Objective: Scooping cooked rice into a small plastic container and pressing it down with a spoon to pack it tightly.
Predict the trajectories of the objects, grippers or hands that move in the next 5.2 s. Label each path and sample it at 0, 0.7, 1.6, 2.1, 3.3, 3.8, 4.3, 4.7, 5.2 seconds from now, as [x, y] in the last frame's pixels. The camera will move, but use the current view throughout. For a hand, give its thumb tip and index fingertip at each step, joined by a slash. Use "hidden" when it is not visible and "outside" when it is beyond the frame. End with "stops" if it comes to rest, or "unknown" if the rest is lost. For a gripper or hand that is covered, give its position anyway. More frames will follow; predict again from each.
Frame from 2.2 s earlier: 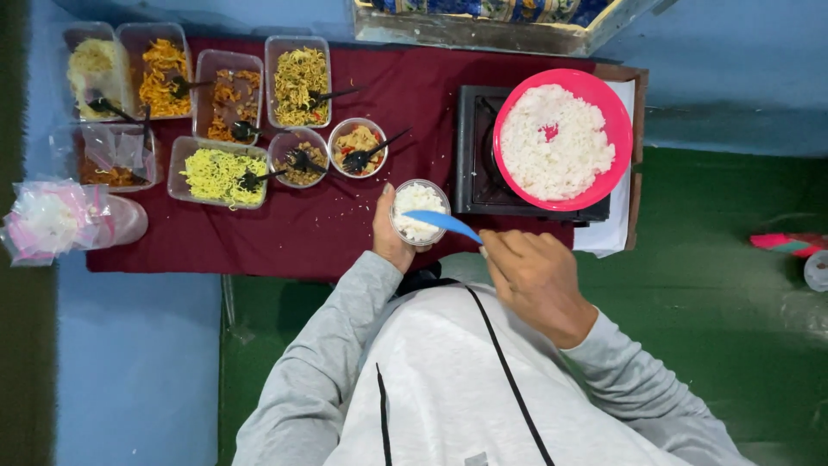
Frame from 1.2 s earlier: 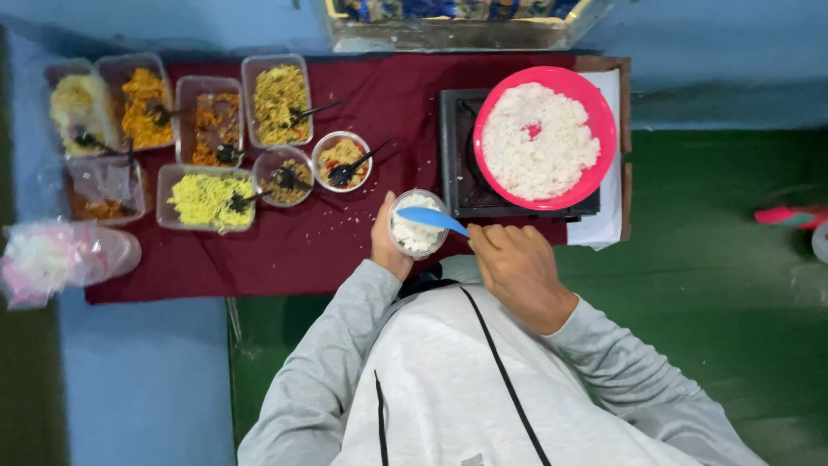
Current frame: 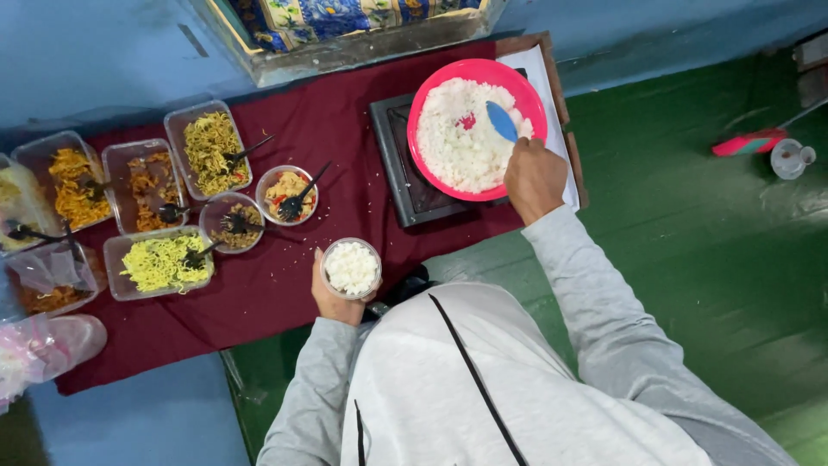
small clear plastic cup of rice: [351, 268] [353, 264] [343, 269] [343, 268] [383, 213] [418, 192] [424, 189] [438, 175] [440, 168]
blue plastic rice spoon: [508, 131] [504, 136] [493, 138] [495, 140] [514, 148] [497, 173] [457, 189] [483, 172] [474, 178]
left hand: [317, 251]/[352, 250] [317, 244]/[351, 244] [312, 253]/[347, 251] [311, 252]/[346, 252] [349, 192]/[388, 198] [386, 164]/[422, 173] [395, 164]/[428, 169] [406, 147]/[440, 152] [413, 139]/[443, 151]
right hand: [521, 159]/[522, 158] [519, 157]/[523, 165] [505, 148]/[508, 157] [506, 149]/[507, 157] [535, 159]/[527, 171] [516, 191]/[508, 183] [476, 217]/[477, 202] [503, 202]/[501, 187] [497, 207]/[495, 193]

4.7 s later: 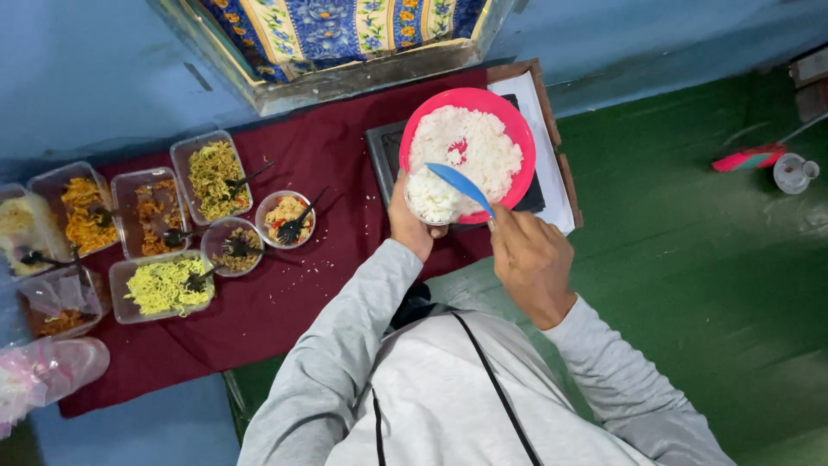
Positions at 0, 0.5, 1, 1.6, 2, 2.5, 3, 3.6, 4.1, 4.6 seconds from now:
small clear plastic cup of rice: [433, 195] [436, 189] [438, 193] [425, 196] [424, 198] [422, 199] [412, 202] [400, 217] [408, 219] [410, 220]
blue plastic rice spoon: [474, 193] [466, 199] [475, 192] [467, 204] [465, 189] [450, 203] [448, 210] [492, 135] [487, 141] [489, 134]
left hand: [402, 169]/[436, 173] [408, 161]/[438, 172] [409, 164]/[437, 176] [397, 171]/[428, 178] [395, 171]/[427, 180] [394, 173]/[426, 180] [385, 176]/[421, 182] [375, 195]/[407, 201] [382, 196]/[413, 203] [382, 198]/[416, 205]
right hand: [494, 222]/[491, 208] [489, 227]/[486, 213] [501, 211]/[494, 194] [495, 221]/[489, 212] [496, 213]/[487, 203] [479, 224]/[472, 217] [478, 233]/[471, 221] [504, 156]/[507, 150] stops

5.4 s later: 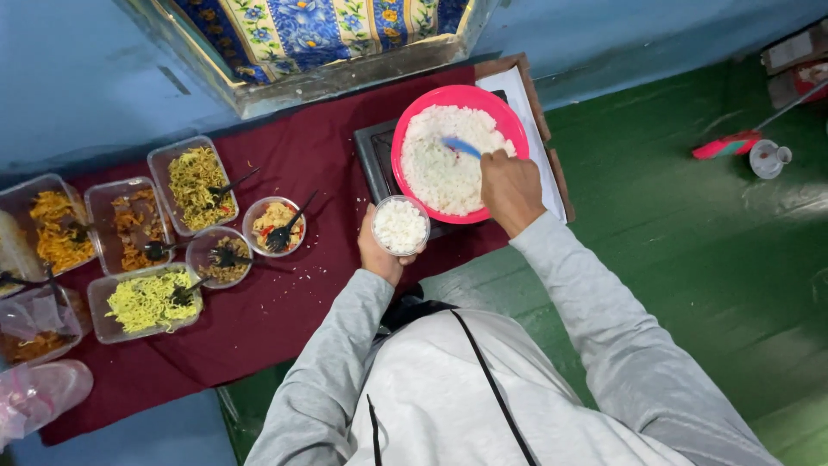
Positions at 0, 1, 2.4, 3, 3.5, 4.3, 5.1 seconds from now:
small clear plastic cup of rice: [400, 227] [402, 227] [405, 216] [404, 218] [400, 223] [383, 236] [371, 243]
blue plastic rice spoon: [474, 153] [467, 164] [481, 190] [441, 219] [421, 247] [414, 237] [389, 266]
left hand: [371, 205]/[404, 210] [376, 203]/[407, 211] [375, 192]/[411, 197] [371, 194]/[411, 200] [368, 203]/[404, 205] [349, 213]/[384, 218] [338, 225]/[373, 225]
right hand: [491, 174]/[491, 172] [482, 176]/[477, 171] [504, 208]/[493, 200] [463, 245]/[459, 227] [448, 263]/[441, 254] [445, 260]/[434, 247] [419, 284]/[411, 276]

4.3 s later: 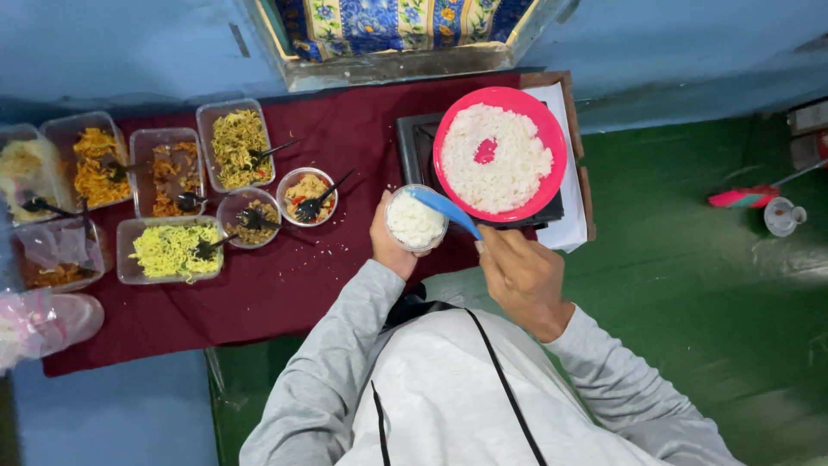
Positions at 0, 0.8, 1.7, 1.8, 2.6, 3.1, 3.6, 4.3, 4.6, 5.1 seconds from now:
small clear plastic cup of rice: [417, 219] [401, 225] [331, 291] [332, 292] [343, 287] [347, 291] [354, 287] [349, 288] [344, 288] [342, 285]
blue plastic rice spoon: [458, 216] [428, 241] [383, 280] [376, 291] [369, 292] [370, 282] [370, 271] [370, 294] stops
left hand: [388, 191]/[420, 201] [373, 202]/[405, 209] [285, 278]/[325, 271] [286, 281]/[327, 273] [305, 273]/[336, 263] [316, 270]/[342, 268] [324, 263]/[346, 265] [313, 270]/[347, 268] [305, 271]/[336, 262] [305, 270]/[334, 266]
right hand: [484, 243]/[476, 228] [455, 263]/[448, 253] [397, 270]/[379, 269] [389, 278]/[372, 280] [386, 282]/[366, 280] [387, 272]/[368, 270] [387, 266]/[368, 262] [384, 288]/[368, 287] stops

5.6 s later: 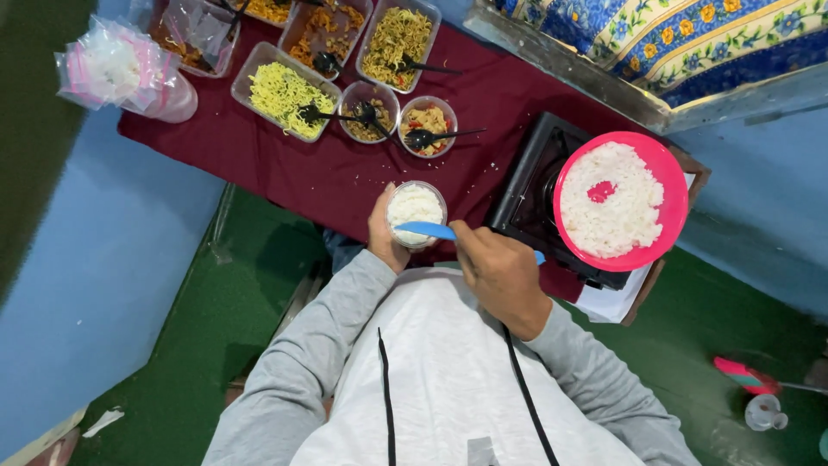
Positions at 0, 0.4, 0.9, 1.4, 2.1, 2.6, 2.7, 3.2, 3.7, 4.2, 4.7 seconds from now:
small clear plastic cup of rice: [417, 214] [415, 216] [417, 229] [410, 229] [415, 223] [414, 214] [417, 215] [407, 217] [399, 216] [402, 220] [404, 223]
blue plastic rice spoon: [448, 233] [455, 221] [442, 236] [440, 233] [446, 219] [455, 215] [452, 221] [448, 223] [438, 235] [432, 241] [440, 223]
left hand: [395, 180]/[421, 198] [399, 183]/[421, 198] [406, 194]/[422, 215] [396, 190]/[414, 212] [405, 187]/[420, 199] [396, 176]/[418, 192] [399, 177]/[419, 190] [390, 184]/[417, 195] [378, 183]/[405, 195] [382, 184]/[406, 202] [385, 188]/[409, 199]
right hand: [460, 241]/[452, 231] [468, 232]/[461, 217] [454, 237]/[440, 228] [454, 233]/[441, 224] [461, 224]/[448, 209] [471, 223]/[459, 210] [467, 227]/[456, 216] [463, 230]/[453, 218] [453, 238]/[443, 231] [447, 246]/[438, 239] [456, 226]/[445, 217]

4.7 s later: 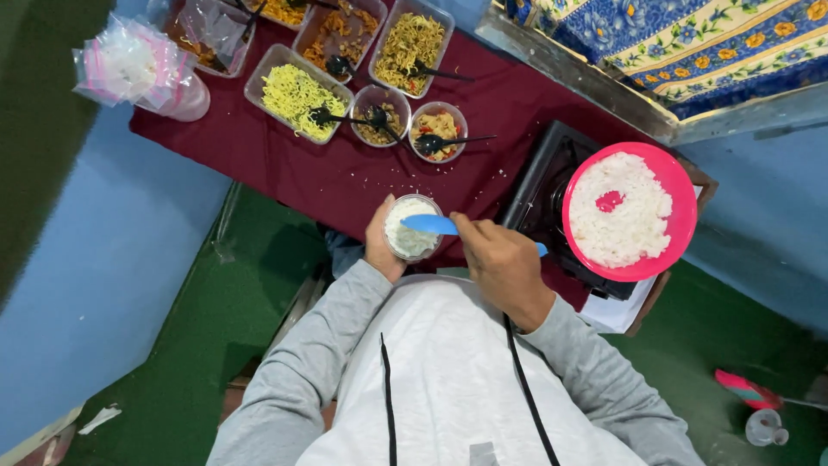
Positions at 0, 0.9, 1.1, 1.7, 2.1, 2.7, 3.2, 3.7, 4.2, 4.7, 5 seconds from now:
small clear plastic cup of rice: [413, 227] [367, 222] [384, 209] [391, 221] [402, 214] [393, 217] [398, 216] [398, 203] [382, 208] [385, 210] [379, 202]
blue plastic rice spoon: [450, 228] [461, 228] [459, 216] [445, 192] [446, 192] [436, 187] [436, 183] [432, 193] [415, 194] [417, 197] [409, 191]
left hand: [395, 191]/[418, 202] [341, 188]/[367, 193] [365, 174]/[386, 180] [374, 181]/[388, 197] [402, 181]/[416, 193] [391, 181]/[405, 195] [391, 179]/[410, 194] [394, 166]/[413, 193] [378, 169]/[396, 198] [349, 175]/[356, 170] [348, 221]/[337, 167]
right hand: [467, 231]/[456, 222] [473, 237]/[467, 215] [468, 229]/[464, 204] [452, 204]/[453, 185] [451, 200]/[453, 185] [440, 191]/[440, 180] [435, 189]/[441, 177] [428, 202]/[431, 193] [409, 207]/[413, 199] [412, 212]/[415, 205] [404, 205]/[408, 200]

